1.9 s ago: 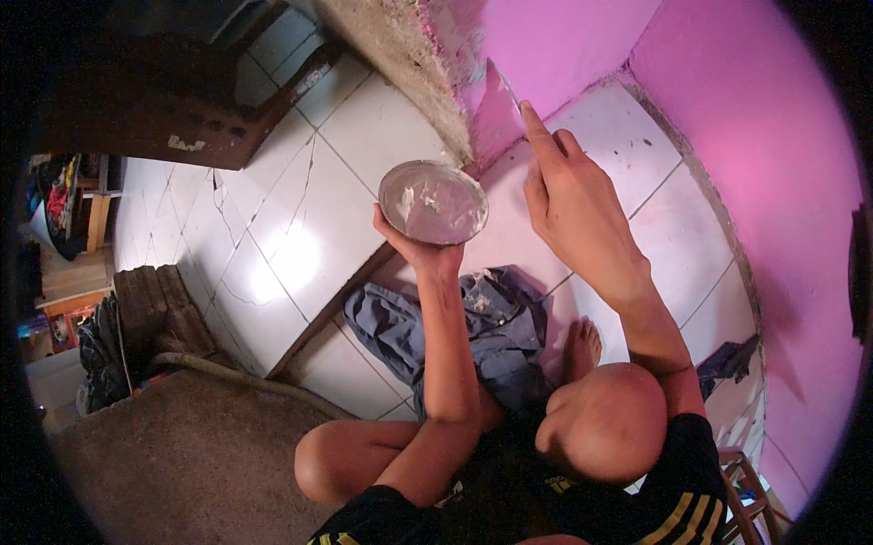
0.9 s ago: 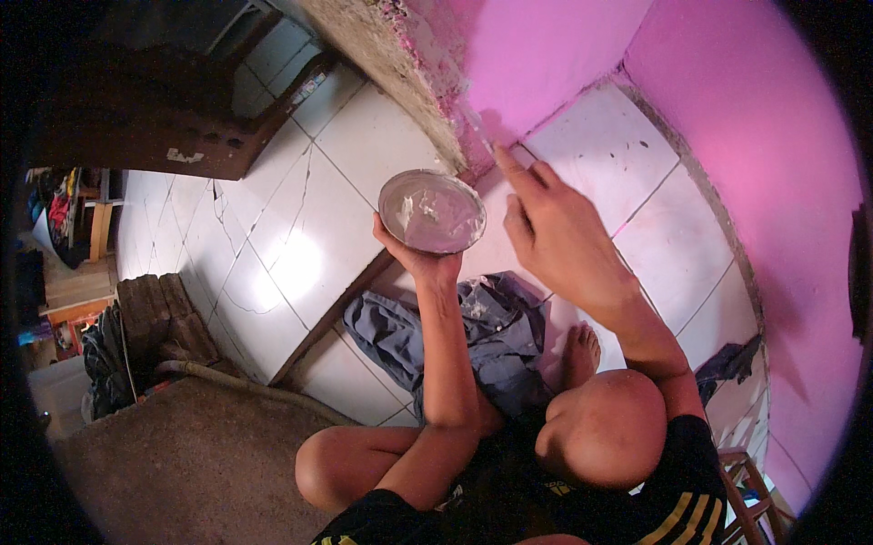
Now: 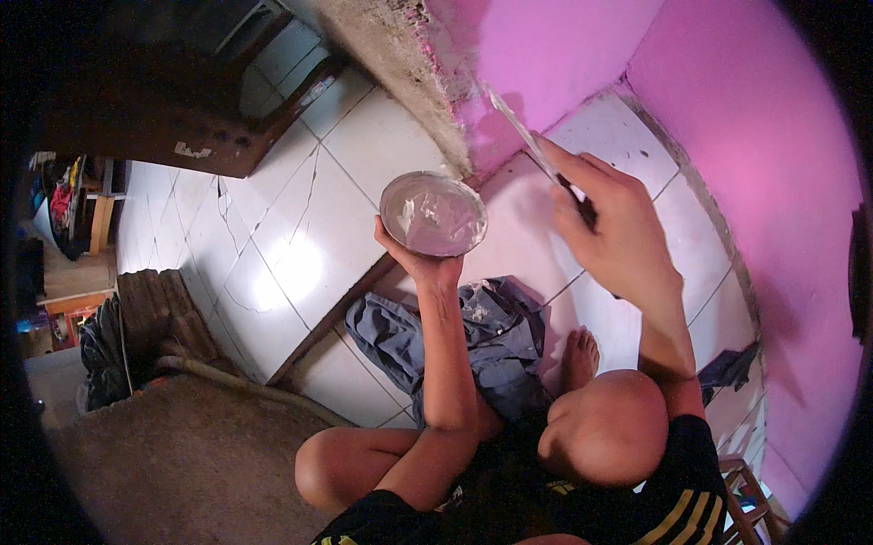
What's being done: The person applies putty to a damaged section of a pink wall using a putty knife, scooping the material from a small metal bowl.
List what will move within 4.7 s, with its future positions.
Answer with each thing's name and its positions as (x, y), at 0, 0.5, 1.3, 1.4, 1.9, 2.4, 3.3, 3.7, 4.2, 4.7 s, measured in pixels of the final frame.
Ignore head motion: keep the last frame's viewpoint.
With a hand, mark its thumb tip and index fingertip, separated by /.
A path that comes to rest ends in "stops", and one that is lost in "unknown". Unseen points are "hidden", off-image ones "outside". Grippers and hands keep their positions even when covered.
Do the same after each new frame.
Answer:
small metal bowl of putty: (432, 214) (430, 211) (158, 128) (140, 109) (339, 189) (372, 199) (370, 169) (380, 171) (491, 202) (549, 232)
putty knife with black handle: (548, 166) (528, 223) (697, 130) (710, 128) (572, 204) (507, 253) (584, 203) (564, 214) (639, 221) (632, 277)
left hand: (374, 220)/(415, 185) (366, 226)/(401, 190) (84, 204)/(132, 94) (63, 187)/(122, 78) (249, 213)/(313, 149) (294, 211)/(352, 164) (264, 208)/(332, 137) (269, 206)/(353, 131) (376, 139)/(472, 128) (500, 157)/(557, 175)
right hand: (558, 196)/(544, 145) (552, 238)/(533, 204) (709, 166)/(687, 134) (728, 155)/(700, 134) (603, 243)/(572, 179) (535, 299)/(529, 222) (627, 243)/(602, 193) (629, 254)/(583, 227) (702, 221)/(657, 204) (673, 270)/(636, 263)

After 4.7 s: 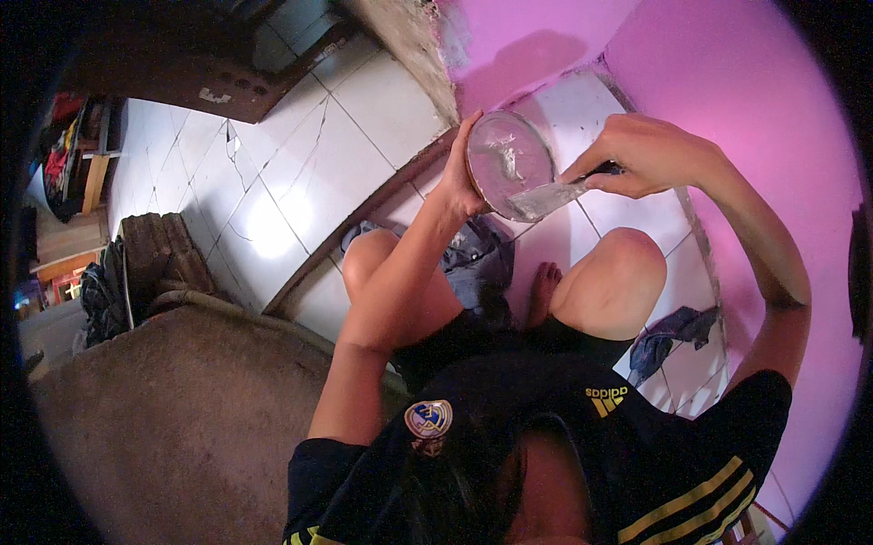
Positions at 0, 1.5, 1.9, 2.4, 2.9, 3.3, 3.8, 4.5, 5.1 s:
small metal bowl of putty: (510, 165) (445, 138) (434, 134) (434, 134) (436, 137) (444, 139) (433, 121) (458, 127) (477, 140)
putty knife with black handle: (567, 189) outside outside outside outside hidden (571, 79) (514, 113) (525, 137)
left hand: (475, 107)/(519, 125) (379, 116)/(438, 97) (359, 114)/(424, 94) (362, 114)/(427, 96) (364, 114)/(431, 99) (374, 115)/(437, 97) (357, 109)/(415, 87) (403, 89)/(466, 91) (414, 107)/(470, 103)
right hand: (598, 186)/(570, 180) outside outside outside outside outside (603, 96)/(580, 64) (546, 117)/(514, 97) (546, 135)/(519, 124)

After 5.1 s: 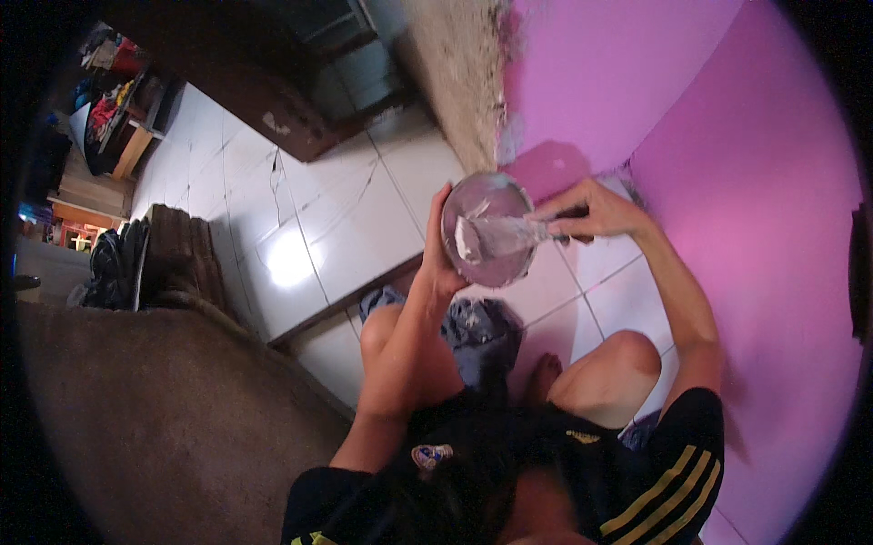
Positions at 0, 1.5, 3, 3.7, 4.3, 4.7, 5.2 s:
small metal bowl of putty: (488, 229) hidden (453, 216) (455, 217) (458, 216) stops
putty knife with black handle: (532, 232) outside (608, 5) outside (663, 14) (663, 47) outside
right hand: (551, 231)/(528, 218) (601, 35)/outside (625, 58)/(620, 16) (636, 41)/outside (666, 45)/(668, 5) (701, 64)/(663, 36) (732, 10)/outside

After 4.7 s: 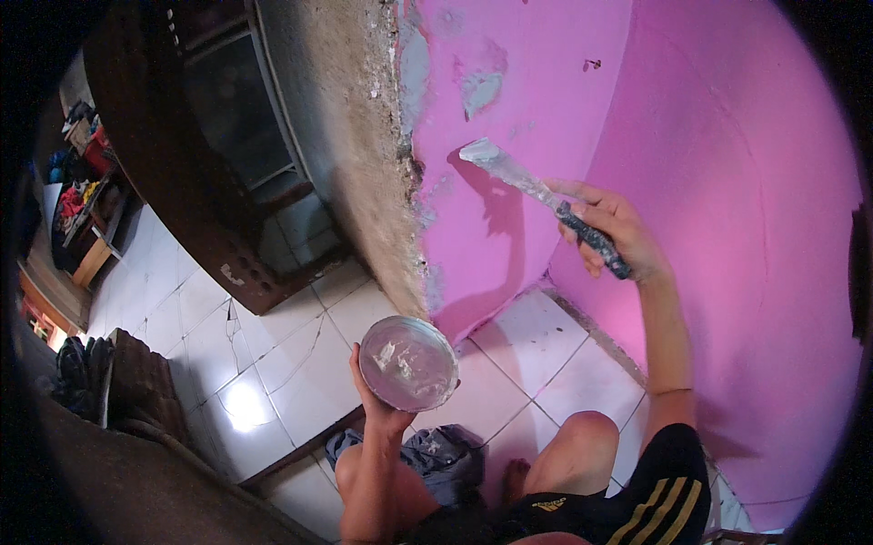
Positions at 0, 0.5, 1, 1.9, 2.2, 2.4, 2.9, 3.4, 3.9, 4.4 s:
putty knife with black handle: (548, 199) (565, 156) (583, 102) (513, 136) (512, 132) (515, 129) (510, 139) (531, 117) (506, 131) (473, 182)
right hand: (578, 204)/(549, 186) (592, 161)/(561, 148) (614, 92)/(581, 86) (517, 178)/(518, 149) (519, 175)/(519, 141) (523, 172)/(521, 137) (521, 183)/(517, 148) (548, 170)/(541, 130) (508, 179)/(507, 142) (466, 225)/(471, 188)

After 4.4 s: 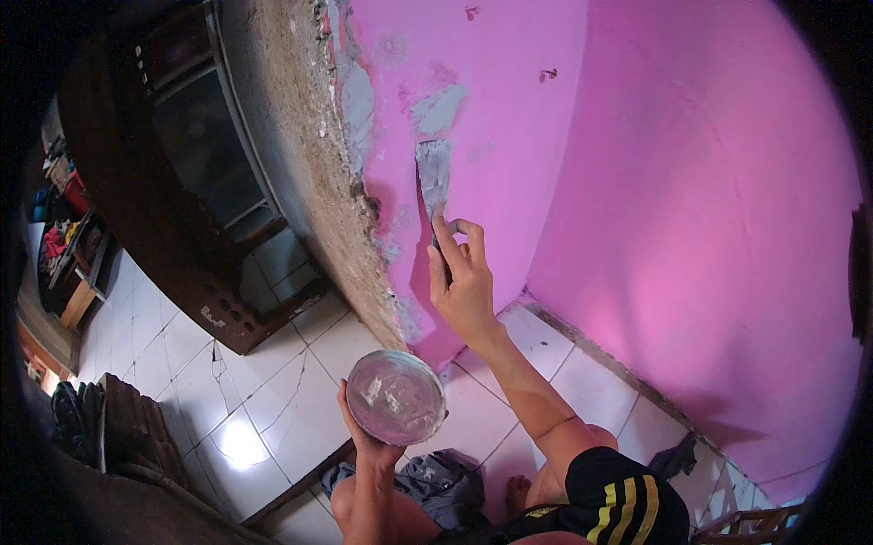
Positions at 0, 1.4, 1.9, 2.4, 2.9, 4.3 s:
putty knife with black handle: (436, 207) (468, 238) (478, 174) (482, 185) (469, 197) (499, 195)
right hand: (434, 252)/(435, 214) (464, 257)/(466, 217) (467, 188)/(471, 150) (471, 210)/(470, 168) (467, 226)/(459, 182) (503, 223)/(493, 188)

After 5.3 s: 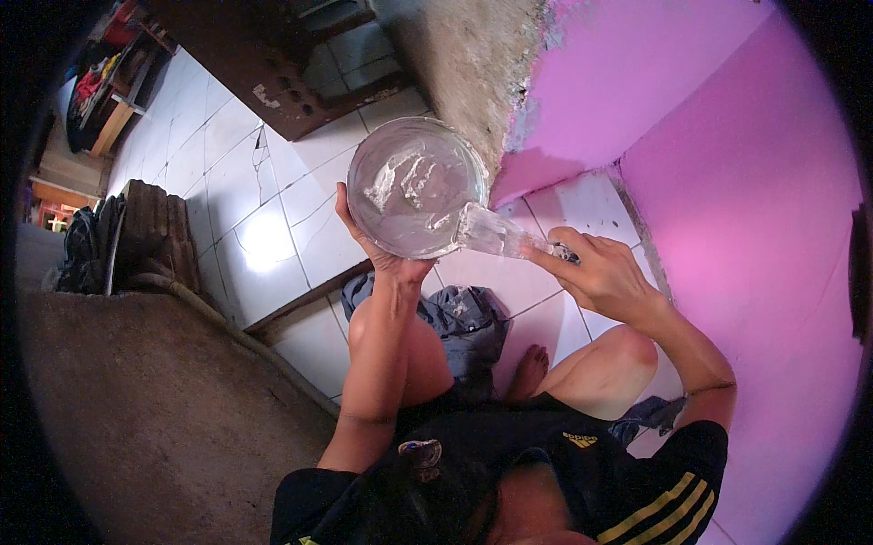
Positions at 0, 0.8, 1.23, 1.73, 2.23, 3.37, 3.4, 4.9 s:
small metal bowl of putty: (416, 188) (389, 183) (389, 185) (420, 190) (451, 204) (445, 199) (443, 199) hidden
putty knife with black handle: (524, 244) (537, 227) (519, 251) (569, 215) (552, 223) (523, 243) (520, 244) outside
left hand: (334, 185)/(399, 154) (314, 192)/(367, 150) (316, 190)/(369, 150) (342, 170)/(404, 147) (389, 157)/(447, 158) (388, 163)/(442, 161) (386, 164)/(441, 162) (373, 173)/(428, 155)
right hand: (560, 273)/(529, 250) (554, 233)/(535, 214) (543, 264)/(521, 240) (587, 221)/(563, 197) (582, 232)/(549, 210) (536, 244)/(510, 226) (534, 243)/(509, 226) (650, 15)/outside

